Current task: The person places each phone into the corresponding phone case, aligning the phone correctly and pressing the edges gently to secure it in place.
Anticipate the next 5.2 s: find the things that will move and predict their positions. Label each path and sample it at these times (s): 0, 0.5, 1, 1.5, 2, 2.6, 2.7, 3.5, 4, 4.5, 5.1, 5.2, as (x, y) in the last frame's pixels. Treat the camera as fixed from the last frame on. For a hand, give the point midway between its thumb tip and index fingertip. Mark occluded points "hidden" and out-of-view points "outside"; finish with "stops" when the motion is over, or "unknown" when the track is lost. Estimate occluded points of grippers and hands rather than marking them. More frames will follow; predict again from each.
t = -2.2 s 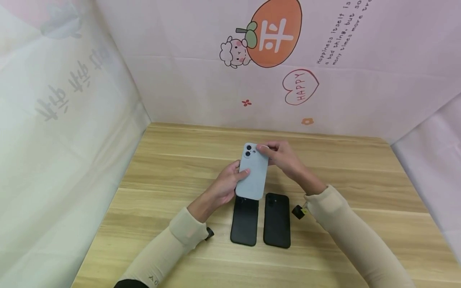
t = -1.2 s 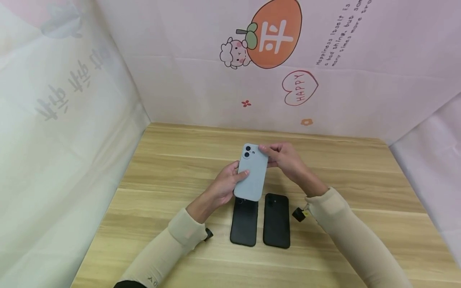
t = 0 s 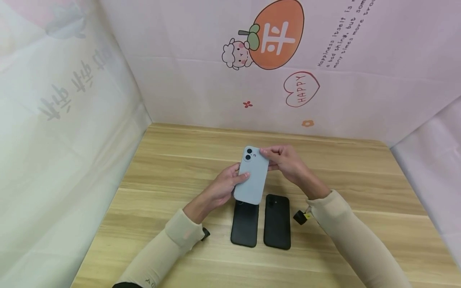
phone in light blue case: (252, 175) (252, 182) (250, 181) (246, 172) (245, 169) (249, 188) (249, 187) (245, 175) (245, 173) (245, 174) (243, 171) (243, 171)
left hand: (255, 169) (254, 171) (252, 170) (246, 163) (243, 161) (247, 172) (247, 172) (240, 162) (237, 163) stops
right hand: (264, 153) (262, 158) (263, 159) (260, 170) (257, 176) (262, 189) (262, 187) (268, 172) (270, 167) (271, 167) (270, 170) (269, 172)

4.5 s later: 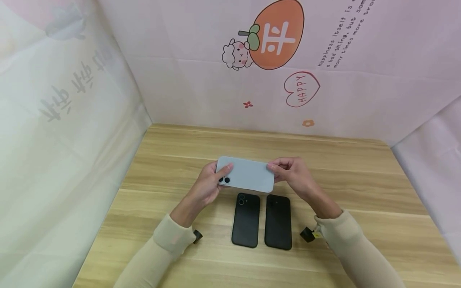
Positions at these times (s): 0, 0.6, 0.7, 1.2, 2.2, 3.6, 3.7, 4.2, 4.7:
phone in light blue case: (246, 174) (243, 171) (243, 171) (240, 168) (240, 170) (234, 181) (232, 184) (222, 200) (219, 206)
left hand: (237, 163) (235, 161) (234, 161) (232, 158) (231, 160) (229, 178) (228, 181) (218, 196) (215, 203)
right hand: (271, 167) (270, 171) (269, 172) (263, 178) (261, 183) (246, 187) (245, 190) (237, 200) (235, 201)

